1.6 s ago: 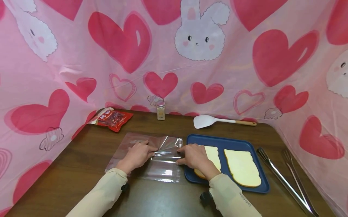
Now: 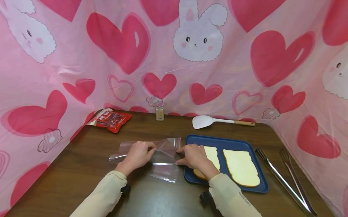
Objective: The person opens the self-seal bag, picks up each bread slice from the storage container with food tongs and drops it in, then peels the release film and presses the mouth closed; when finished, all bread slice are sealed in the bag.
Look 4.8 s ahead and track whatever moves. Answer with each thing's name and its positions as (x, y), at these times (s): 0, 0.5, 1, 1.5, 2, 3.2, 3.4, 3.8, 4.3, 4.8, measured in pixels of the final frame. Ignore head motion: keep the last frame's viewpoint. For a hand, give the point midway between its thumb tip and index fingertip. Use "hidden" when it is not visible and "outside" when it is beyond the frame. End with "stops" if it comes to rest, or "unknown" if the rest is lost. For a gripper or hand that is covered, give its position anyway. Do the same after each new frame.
left hand: (155, 152) (157, 156) (159, 153) (157, 153) (160, 161) (162, 160) (162, 158) (159, 148) (156, 143) (156, 151)

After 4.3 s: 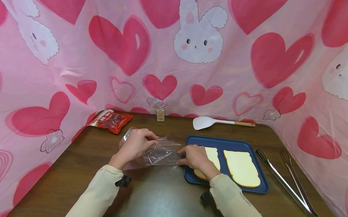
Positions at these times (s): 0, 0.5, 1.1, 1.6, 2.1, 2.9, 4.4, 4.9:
clear plastic self-seal bag: (151, 151) (150, 154) (149, 160) (150, 157) (149, 155) (149, 152) stops
left hand: (157, 144) (157, 152) (150, 161) (149, 160) (148, 154) (145, 145) (147, 153) (145, 151)

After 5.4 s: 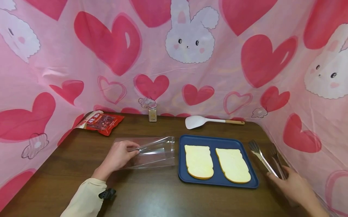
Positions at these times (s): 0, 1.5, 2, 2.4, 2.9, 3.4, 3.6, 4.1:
metal food tongs: (273, 170) (217, 186) (216, 180) stops
right hand: (279, 173) (221, 194) (218, 185) (217, 182) (217, 184) stops

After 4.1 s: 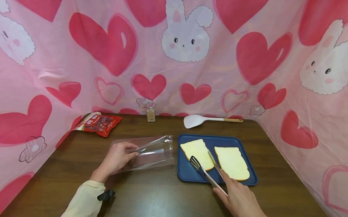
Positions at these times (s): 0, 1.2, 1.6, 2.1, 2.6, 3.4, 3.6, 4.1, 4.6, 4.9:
metal food tongs: (214, 176) (210, 160) (207, 158) (203, 156) (197, 155) (188, 158) (188, 158) (189, 158) (188, 155) (183, 156)
white bread slice: (197, 155) (182, 149) (178, 152) (172, 154) (166, 155) (157, 158) (157, 159) (158, 158) (156, 155) (151, 158)
right hand: (217, 184) (217, 165) (213, 162) (208, 159) (201, 158) (192, 159) (191, 159) (192, 160) (191, 157) (186, 158)

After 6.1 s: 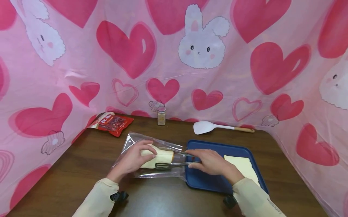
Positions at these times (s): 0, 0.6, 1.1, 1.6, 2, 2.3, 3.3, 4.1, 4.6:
metal food tongs: (184, 159) (181, 159) (181, 159) (180, 159) (178, 159) (177, 161) (172, 159) (170, 160) (178, 160)
white bread slice: (154, 157) (151, 158) (151, 158) (150, 159) (147, 160) (145, 162) (144, 159) (144, 160) (148, 160)
right hand: (187, 161) (184, 162) (185, 161) (184, 160) (181, 160) (180, 161) (176, 160) (174, 162) (182, 161)

